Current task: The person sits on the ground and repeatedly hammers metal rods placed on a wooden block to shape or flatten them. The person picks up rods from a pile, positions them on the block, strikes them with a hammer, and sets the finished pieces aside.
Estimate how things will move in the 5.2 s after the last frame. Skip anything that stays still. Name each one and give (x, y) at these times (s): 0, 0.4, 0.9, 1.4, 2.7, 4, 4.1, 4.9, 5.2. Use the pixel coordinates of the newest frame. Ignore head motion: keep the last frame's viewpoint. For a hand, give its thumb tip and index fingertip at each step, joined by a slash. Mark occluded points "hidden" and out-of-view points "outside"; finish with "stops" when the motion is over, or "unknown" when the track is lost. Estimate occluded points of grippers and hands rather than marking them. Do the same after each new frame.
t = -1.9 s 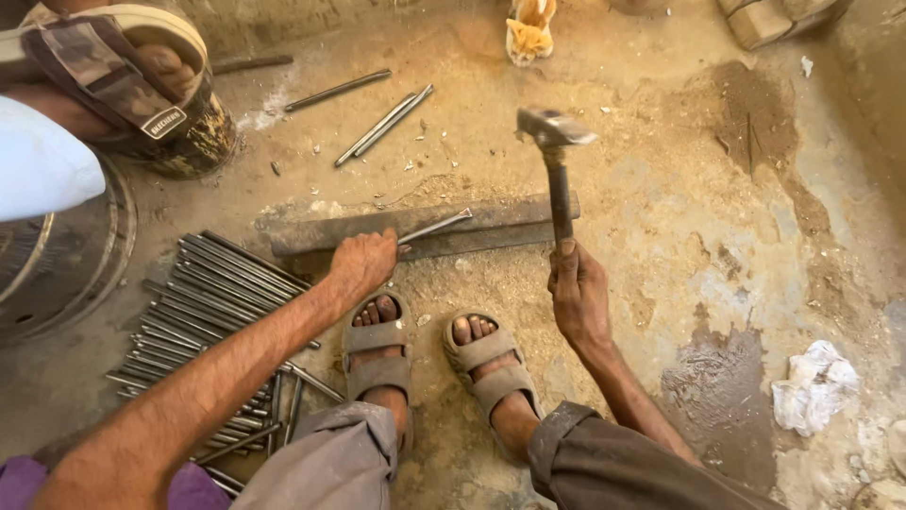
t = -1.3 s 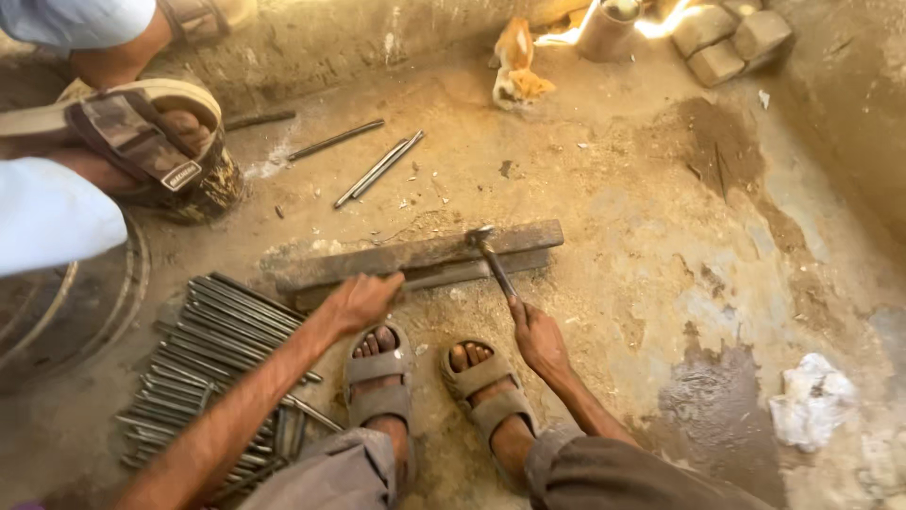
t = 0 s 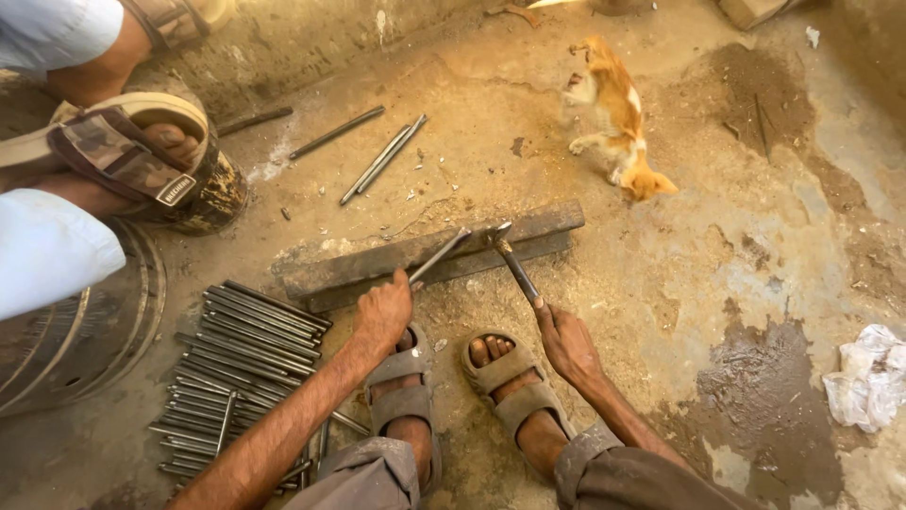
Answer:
hammer: (515, 265) (502, 260) (524, 208) (493, 242) (523, 250) (546, 207) (536, 227) (523, 256) (523, 259)
steel rod: (433, 259) (433, 255) (432, 256) (420, 267) (438, 264) (438, 257) (439, 254) (424, 316) (423, 346)
left hand: (401, 291)/(395, 288) (404, 280)/(391, 283) (408, 285)/(391, 285) (405, 296)/(382, 297) (400, 294)/(392, 293) (402, 284)/(393, 286) (397, 282)/(391, 283) (408, 323)/(403, 314) (423, 353)/(413, 347)
right hand: (539, 302)/(547, 337) (526, 297)/(531, 328) (547, 270)/(540, 293) (525, 298)/(514, 328) (551, 301)/(545, 328) (572, 276)/(562, 303) (557, 279)/(552, 308) (546, 295)/(552, 319) (544, 299)/(546, 332)

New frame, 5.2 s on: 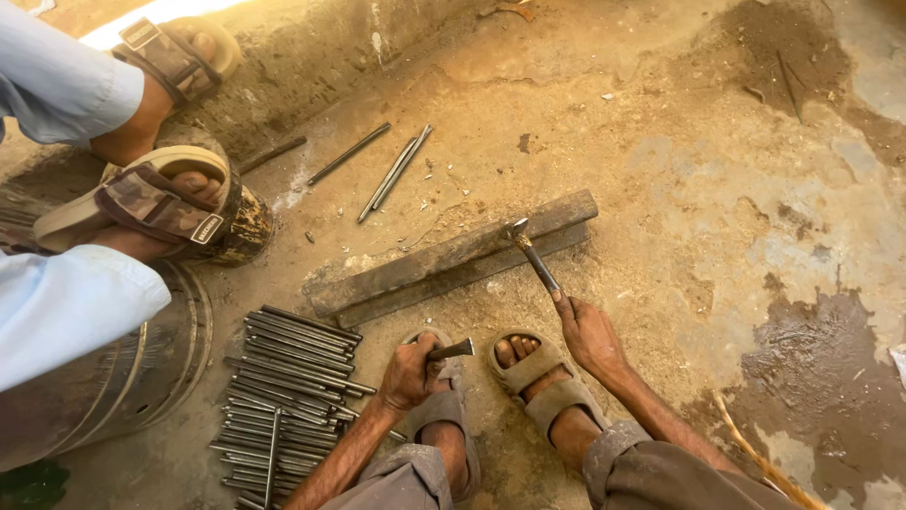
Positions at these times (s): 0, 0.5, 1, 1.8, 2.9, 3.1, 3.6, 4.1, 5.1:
hammer: (535, 261) (534, 259) (535, 260) (520, 258) (536, 254) (537, 240) (498, 260) (516, 252) (551, 266)
steel rod: (444, 353) (449, 347) (450, 338) (446, 272) (441, 271) (430, 274) (426, 275) (423, 276) (369, 213)
left hand: (444, 359)/(436, 354) (442, 354)/(436, 353) (444, 344)/(441, 346) (437, 294)/(442, 319) (432, 282)/(429, 294) (427, 303)/(417, 295) (422, 301)/(410, 298) (416, 303)/(409, 292) (357, 235)/(330, 219)
right hand: (559, 298)/(566, 329) (557, 298)/(566, 331) (558, 298)/(565, 331) (554, 293)/(565, 320) (561, 292)/(568, 322) (569, 286)/(570, 318) (536, 296)/(542, 321) (546, 294)/(556, 320) (575, 299)/(586, 325)

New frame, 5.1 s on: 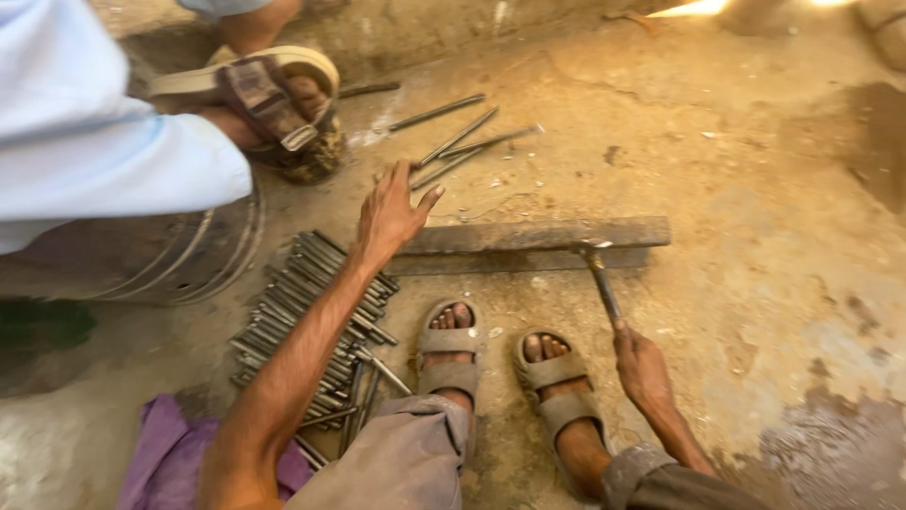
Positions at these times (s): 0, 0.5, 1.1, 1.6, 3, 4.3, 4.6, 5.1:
hammer: (603, 283) (600, 284) (600, 284) (600, 285) (599, 265) (596, 247) (796, 255) (721, 241)
steel rod: hidden hidden hidden hidden (500, 240) (510, 254) (511, 254) (504, 250)
left hand: (433, 193)/(413, 170) (322, 275)/(352, 253) (336, 273)/(340, 258) (343, 275)/(357, 270) (483, 255)/(484, 240) (485, 267)/(472, 270) (485, 267)/(467, 277) (481, 265)/(462, 275)
right hand: (619, 321)/(618, 350) (619, 324)/(612, 357) (618, 323)/(616, 359) (616, 324)/(611, 358) (617, 308)/(606, 344) (627, 297)/(614, 331) (731, 328)/(673, 314) (667, 311)/(634, 315)

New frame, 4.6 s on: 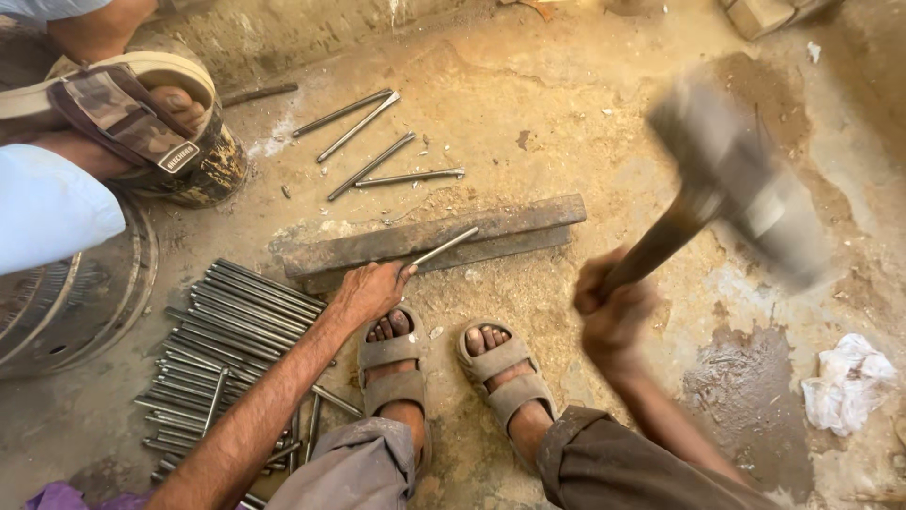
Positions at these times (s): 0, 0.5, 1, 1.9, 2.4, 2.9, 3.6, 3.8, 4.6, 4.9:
hammer: (682, 220) (621, 214) (558, 219) (505, 262) (665, 270) (549, 227) (522, 242) (525, 232) (536, 242) (539, 215)
steel rod: (437, 251) (430, 248) (429, 249) (431, 252) (434, 249) (428, 242) (430, 268) (440, 244) (437, 243) (433, 241)
left hand: (413, 268)/(397, 280) (409, 266)/(392, 280) (405, 265)/(386, 284) (413, 270)/(396, 270) (405, 268)/(393, 269) (405, 257)/(388, 258) (418, 276)/(399, 280) (414, 264)/(403, 268) (416, 257)/(398, 266) (414, 258)/(391, 273)
right hand: (639, 294)/(590, 288) (585, 286)/(558, 294) (549, 274)/(545, 285) (526, 294)/(535, 323) (627, 309)/(581, 304) (553, 277)/(537, 291) (549, 287)/(539, 316) (551, 282)/(549, 317) (545, 282)/(537, 307) (559, 284)/(552, 316)

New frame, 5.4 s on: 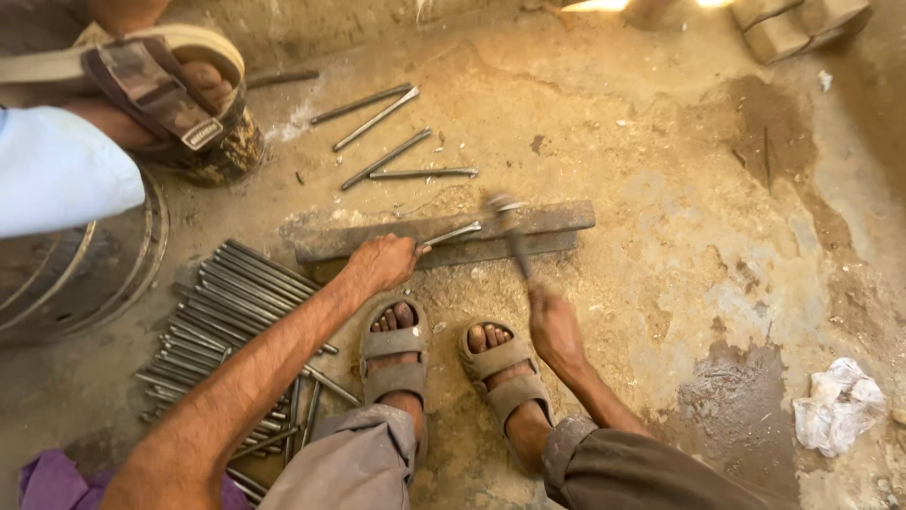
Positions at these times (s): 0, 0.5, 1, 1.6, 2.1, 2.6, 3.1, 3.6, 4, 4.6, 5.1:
hammer: (512, 241) (514, 250) (506, 248) (530, 236) (503, 249) (547, 220) (509, 242) (528, 253) (527, 258) (504, 245) (588, 197)
steel rod: (443, 237) (439, 239) (438, 240) (436, 242) (447, 239) (447, 238) (439, 236) (437, 301) (445, 279) (439, 243) (438, 242)
left hand: (426, 250)/(399, 264) (423, 256)/(412, 247) (417, 249)/(402, 251) (413, 245)/(403, 249) (414, 251)/(410, 251) (418, 248)/(411, 250) (415, 239)/(403, 245) (439, 308)/(429, 305) (440, 286)/(433, 287) (412, 256)/(403, 257) (419, 253)/(403, 259)
right hand: (542, 281)/(532, 307) (532, 283)/(533, 319) (530, 286)/(528, 324) (555, 287)/(554, 323) (525, 291)/(538, 324) (552, 277)/(543, 304) (533, 277)/(542, 306) (547, 287)/(550, 324) (543, 293)/(539, 328) (525, 289)/(526, 319) (586, 276)/(566, 295)

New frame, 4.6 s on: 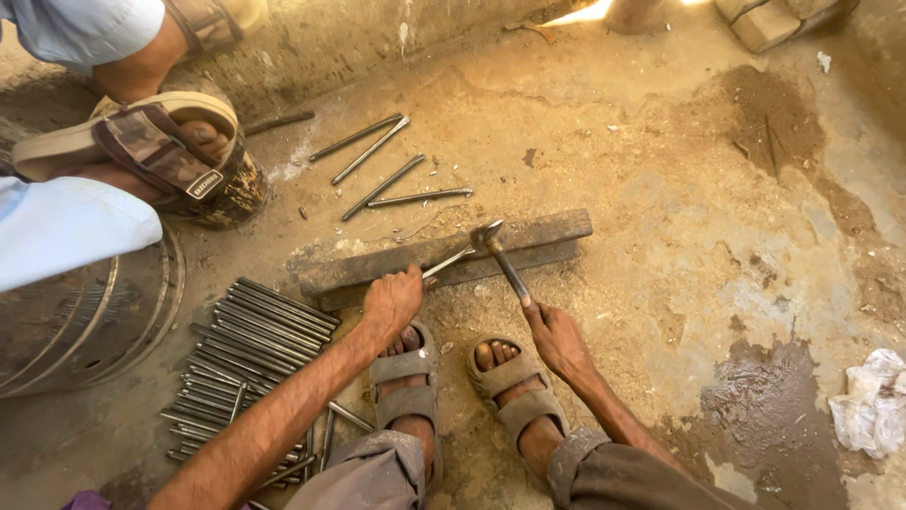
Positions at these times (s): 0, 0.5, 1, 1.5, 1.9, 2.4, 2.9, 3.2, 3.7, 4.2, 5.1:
hammer: (504, 262) (577, 209) (546, 222) (510, 252) (517, 261) (515, 273) (515, 274) (513, 273) (515, 272) (517, 270) (531, 239)
steel rod: (440, 265) (440, 264) (435, 263) (440, 262) (440, 262) (443, 325) (450, 321) (452, 278) (442, 284) (448, 274) (448, 262)
left hand: (414, 281)/(407, 282) (421, 277)/(406, 285) (409, 278)/(404, 281) (428, 270)/(412, 276) (416, 271)/(408, 274) (441, 332)/(431, 329) (448, 329)/(439, 330) (442, 296)/(442, 302) (435, 287)/(452, 303) (432, 295)/(429, 289) (429, 274)/(419, 287)
right hand: (529, 304)/(534, 335) (582, 289)/(566, 309) (557, 287)/(549, 314) (529, 293)/(535, 324) (536, 297)/(536, 314) (534, 305)/(547, 342) (534, 309)/(542, 345) (533, 310)/(540, 345) (535, 310)/(542, 343) (540, 308)/(543, 342) (567, 300)/(555, 330)

